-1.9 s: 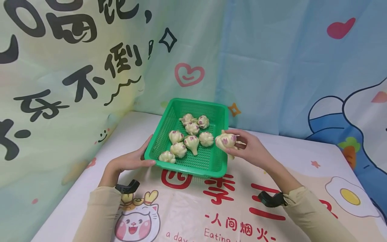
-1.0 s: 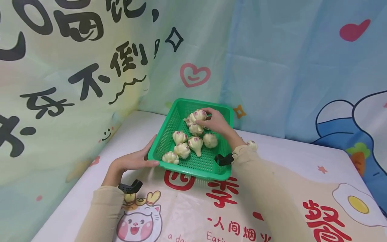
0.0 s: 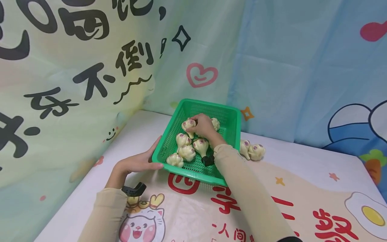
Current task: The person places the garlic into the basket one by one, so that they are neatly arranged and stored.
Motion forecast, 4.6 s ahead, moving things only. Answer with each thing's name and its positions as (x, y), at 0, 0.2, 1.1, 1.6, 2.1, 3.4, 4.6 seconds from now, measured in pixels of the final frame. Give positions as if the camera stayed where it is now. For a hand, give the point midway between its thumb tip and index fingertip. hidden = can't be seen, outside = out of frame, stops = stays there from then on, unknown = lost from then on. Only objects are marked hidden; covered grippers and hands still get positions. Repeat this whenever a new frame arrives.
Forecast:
right hand: (192, 124) (192, 125) (191, 126) (210, 116) (258, 136) (261, 156) (261, 154)

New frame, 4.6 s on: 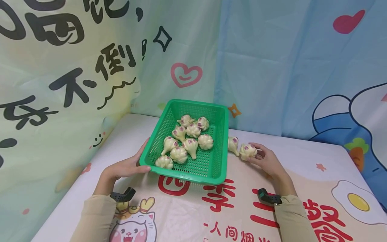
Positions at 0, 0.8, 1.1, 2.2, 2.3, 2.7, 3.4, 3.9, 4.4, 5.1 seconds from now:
white garlic bulb with purple streaks: (248, 152) (247, 143) (245, 142) (221, 145) (218, 144) (206, 141) (190, 123) (189, 129) (189, 138) (189, 142)
right hand: (251, 149) (250, 142) (248, 141) (225, 144) (222, 144) (209, 140) (194, 123) (193, 128) (192, 136) (191, 138)

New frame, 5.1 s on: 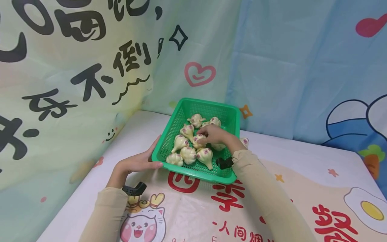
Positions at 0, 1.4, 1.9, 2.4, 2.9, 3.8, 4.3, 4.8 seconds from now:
white garlic bulb with purple streaks: (244, 143) (244, 143) (244, 143) (244, 144) (249, 148) (257, 152) stops
right hand: (202, 137) (217, 126) (250, 136) (245, 140) (249, 144) (257, 147) stops

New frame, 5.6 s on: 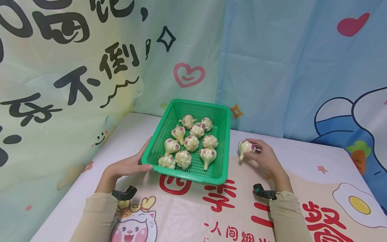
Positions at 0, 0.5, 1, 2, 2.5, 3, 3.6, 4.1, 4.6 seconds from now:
white garlic bulb with purple streaks: (245, 148) (245, 143) (243, 138) (220, 134) (200, 127) (198, 131) (195, 139) stops
right hand: (248, 146) (248, 141) (247, 137) (222, 133) (203, 126) (200, 130) (197, 138) (197, 140) (198, 134)

